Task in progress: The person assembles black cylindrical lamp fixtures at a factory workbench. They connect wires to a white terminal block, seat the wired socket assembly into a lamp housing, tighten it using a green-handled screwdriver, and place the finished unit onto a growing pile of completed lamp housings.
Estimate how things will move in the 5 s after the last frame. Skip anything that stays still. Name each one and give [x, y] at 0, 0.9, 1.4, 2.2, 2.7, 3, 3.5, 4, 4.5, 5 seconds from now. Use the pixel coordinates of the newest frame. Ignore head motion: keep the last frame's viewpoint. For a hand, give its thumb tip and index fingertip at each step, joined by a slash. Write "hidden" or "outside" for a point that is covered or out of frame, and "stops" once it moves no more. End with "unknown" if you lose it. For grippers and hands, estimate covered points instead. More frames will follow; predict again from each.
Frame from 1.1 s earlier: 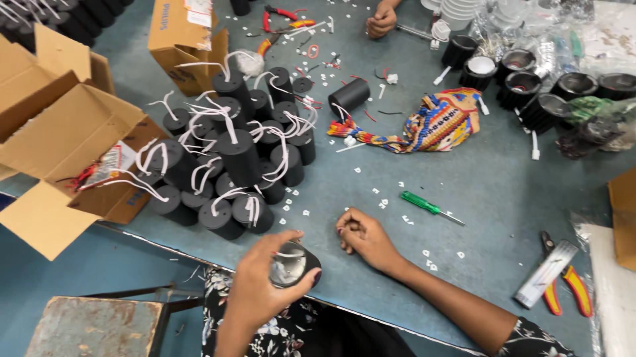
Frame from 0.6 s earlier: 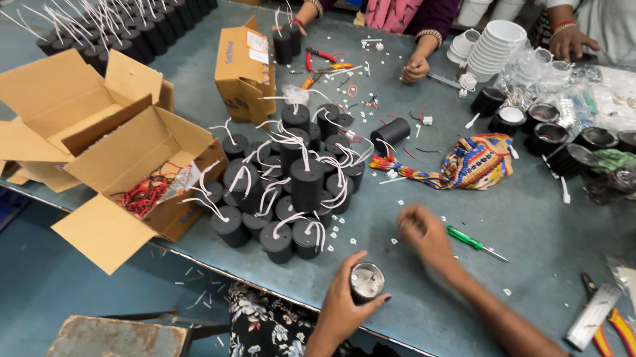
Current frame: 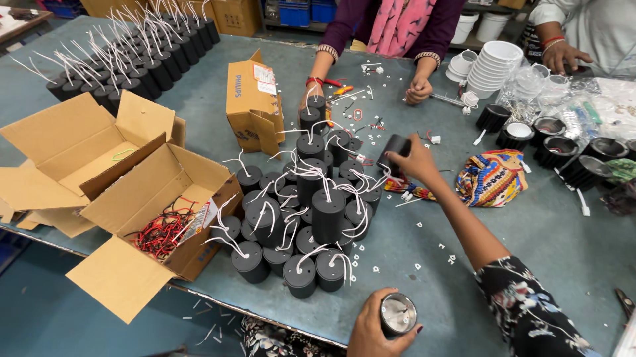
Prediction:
open black lamp housing with silver interior: [397, 314] [393, 331] [394, 327] [395, 320] [393, 310] [390, 312] [392, 314] [396, 316] stops
closed black cylindrical lamp fixture: [395, 154] [378, 167] stops
white wired driver with terminal block: [469, 99] [469, 99] [469, 99] [483, 83] [456, 258] [449, 252] [438, 243] [427, 259] [427, 272] [427, 272]
left hand: [418, 327]/[392, 289] [413, 332]/[388, 307] [408, 324]/[385, 301] [410, 321]/[384, 292] [415, 321]/[386, 287] [410, 324]/[382, 284] [396, 331]/[379, 289] [403, 316]/[397, 309] [408, 318]/[404, 306] [411, 311]/[408, 296]
right hand: [377, 150]/[402, 136] [391, 171]/[375, 159] [407, 106]/[404, 92] [482, 42]/[481, 37] [474, 232]/[463, 225] [496, 266]/[484, 250] [411, 278]/[410, 267] [438, 269]/[437, 271] [437, 280]/[435, 281] [438, 278]/[421, 272]

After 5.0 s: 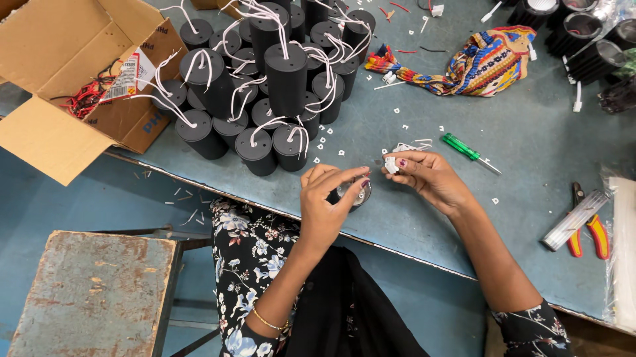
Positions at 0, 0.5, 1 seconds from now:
left hand: [366, 184]/[366, 171] [376, 189]/[376, 179] [381, 190]/[377, 184]
right hand: [403, 161]/[388, 157] [400, 176]/[388, 173] [403, 187]/[396, 169]

